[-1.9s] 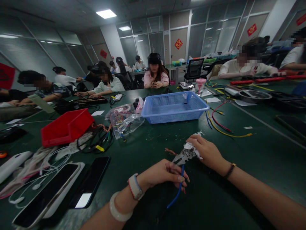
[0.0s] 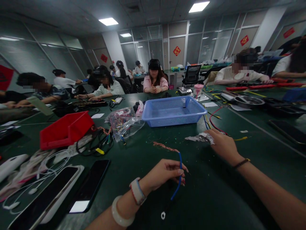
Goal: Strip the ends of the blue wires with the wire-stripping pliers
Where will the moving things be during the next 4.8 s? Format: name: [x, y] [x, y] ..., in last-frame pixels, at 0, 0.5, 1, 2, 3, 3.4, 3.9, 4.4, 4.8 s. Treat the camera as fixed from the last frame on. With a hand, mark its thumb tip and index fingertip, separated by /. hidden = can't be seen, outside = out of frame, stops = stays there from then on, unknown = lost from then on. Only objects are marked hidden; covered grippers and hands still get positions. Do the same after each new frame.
wire-stripping pliers with tissue-wrapped handles: [205, 137] [208, 104] [210, 107] [200, 111] [196, 143] [197, 147] [198, 148] [203, 155] [203, 170]
left hand: [186, 173]/[187, 171] [185, 172]/[187, 170] [185, 173]/[187, 171] [181, 166]/[180, 164] [182, 166]/[177, 163] [182, 169]/[179, 165] [182, 176]/[181, 173] [182, 173]/[177, 169] [184, 177]/[177, 171]
right hand: [211, 139]/[205, 134] [215, 102]/[212, 102] [216, 102]/[216, 103] [207, 109]/[203, 107] [201, 147]/[197, 144] [202, 148]/[198, 149] [202, 148]/[198, 146] [206, 159]/[205, 162] [208, 192]/[213, 191]

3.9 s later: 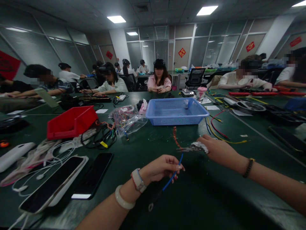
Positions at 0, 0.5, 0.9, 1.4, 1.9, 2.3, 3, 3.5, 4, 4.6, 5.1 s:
blue wire with bare copper end: [178, 166] [177, 166] [179, 165] [181, 157] [182, 157] [182, 158] [182, 158] [182, 157] [178, 151] [175, 145] [171, 139]
wire-stripping pliers with tissue-wrapped handles: [198, 148] [203, 154] [203, 167] [206, 152] [206, 152] [205, 151] [204, 152] [209, 162] [197, 169] [194, 164] [201, 163]
left hand: [183, 171]/[181, 169] [183, 169]/[178, 165] [185, 171]/[178, 167] [183, 160]/[188, 165] [183, 162]/[187, 167] [184, 163]/[187, 168] [184, 163]/[187, 169] [182, 163]/[186, 170] [178, 158]/[182, 164] [172, 149]/[175, 153] [167, 145]/[170, 148]
right hand: [202, 148]/[198, 146] [205, 158]/[205, 161] [207, 187]/[211, 187] [205, 162]/[205, 161] [212, 159]/[204, 156] [207, 157]/[206, 158] [206, 159]/[205, 160] [213, 177]/[219, 180] [199, 184]/[196, 189] [188, 168]/[185, 175] [202, 171]/[193, 172]

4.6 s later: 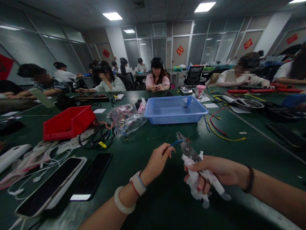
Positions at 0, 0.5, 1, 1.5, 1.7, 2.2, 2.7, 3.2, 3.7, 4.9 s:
blue wire with bare copper end: [175, 144] [170, 138] [156, 131] [173, 142] [176, 144] [174, 144] [177, 145] [178, 147] [172, 142] [176, 146]
wire-stripping pliers with tissue-wrapped handles: [194, 162] [201, 161] [193, 152] stops
left hand: [172, 147]/[175, 152] [166, 143]/[170, 147] [160, 139]/[150, 126] [180, 163]/[177, 158] [177, 160]/[178, 161] [175, 159]/[177, 157] [184, 166]/[181, 160] [183, 163]/[183, 163] [182, 160]/[180, 162] [184, 165]/[180, 164]
right hand: [188, 166]/[185, 173] [202, 169]/[194, 170] [190, 155]/[179, 153] [189, 148]/[178, 148] [189, 149]/[179, 148] [187, 158]/[178, 149] [187, 155]/[177, 152] [188, 158]/[177, 154] [189, 160]/[185, 155] [187, 157]/[185, 152]

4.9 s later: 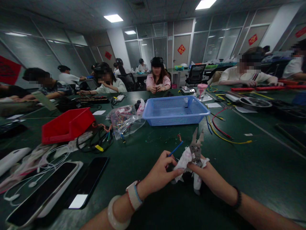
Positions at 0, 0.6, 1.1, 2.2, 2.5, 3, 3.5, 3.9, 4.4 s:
blue wire with bare copper end: [175, 150] [173, 148] [173, 148] [172, 146] [171, 147] [172, 147] [170, 145] [171, 149] [172, 149]
wire-stripping pliers with tissue-wrapped handles: [196, 157] [195, 157] [194, 156] [189, 161] [191, 160] [191, 157] [188, 155] [193, 158] [193, 159]
left hand: [182, 172]/[178, 170] [180, 166]/[175, 168] [181, 165]/[175, 168] [177, 163]/[175, 166] [181, 164]/[177, 162] [181, 165]/[181, 171] [180, 163]/[181, 167] [183, 167]/[183, 170] [184, 168]/[183, 173]
right hand: [186, 163]/[185, 156] [187, 166]/[187, 159] [185, 162]/[187, 159] [181, 168]/[183, 162] [182, 168]/[184, 161] [185, 167]/[182, 159] [187, 168]/[179, 159] [186, 174]/[177, 162] [184, 172]/[175, 164]

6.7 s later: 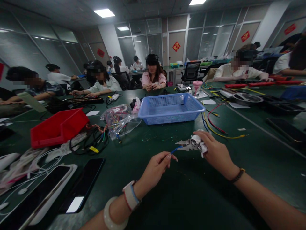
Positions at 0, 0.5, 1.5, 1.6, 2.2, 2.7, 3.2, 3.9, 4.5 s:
wire-stripping pliers with tissue-wrapped handles: [197, 144] [193, 147] stops
right hand: [203, 146]/[194, 134] [201, 153]/[190, 133] [201, 153]/[189, 136] [201, 152]/[190, 137] [199, 150]/[190, 139] [200, 152]/[189, 137] [201, 153]/[188, 136] [201, 152]/[188, 138] [197, 151]/[188, 141]

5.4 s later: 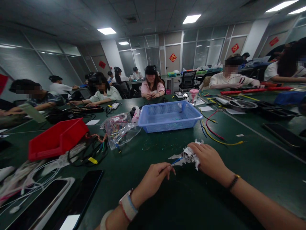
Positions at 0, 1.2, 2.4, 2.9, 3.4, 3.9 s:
blue wire with bare copper end: [174, 162] [173, 163] [173, 164] [174, 175] stops
left hand: [172, 167]/[175, 175] [170, 166]/[174, 173] [173, 168]/[177, 168] [179, 174]/[182, 177] [182, 177]/[184, 179] [182, 177]/[184, 177]
right hand: [200, 159]/[188, 148] [197, 157]/[188, 147] [197, 153]/[190, 147] [205, 155]/[191, 146] [202, 158]/[186, 145] [204, 162]/[185, 143]

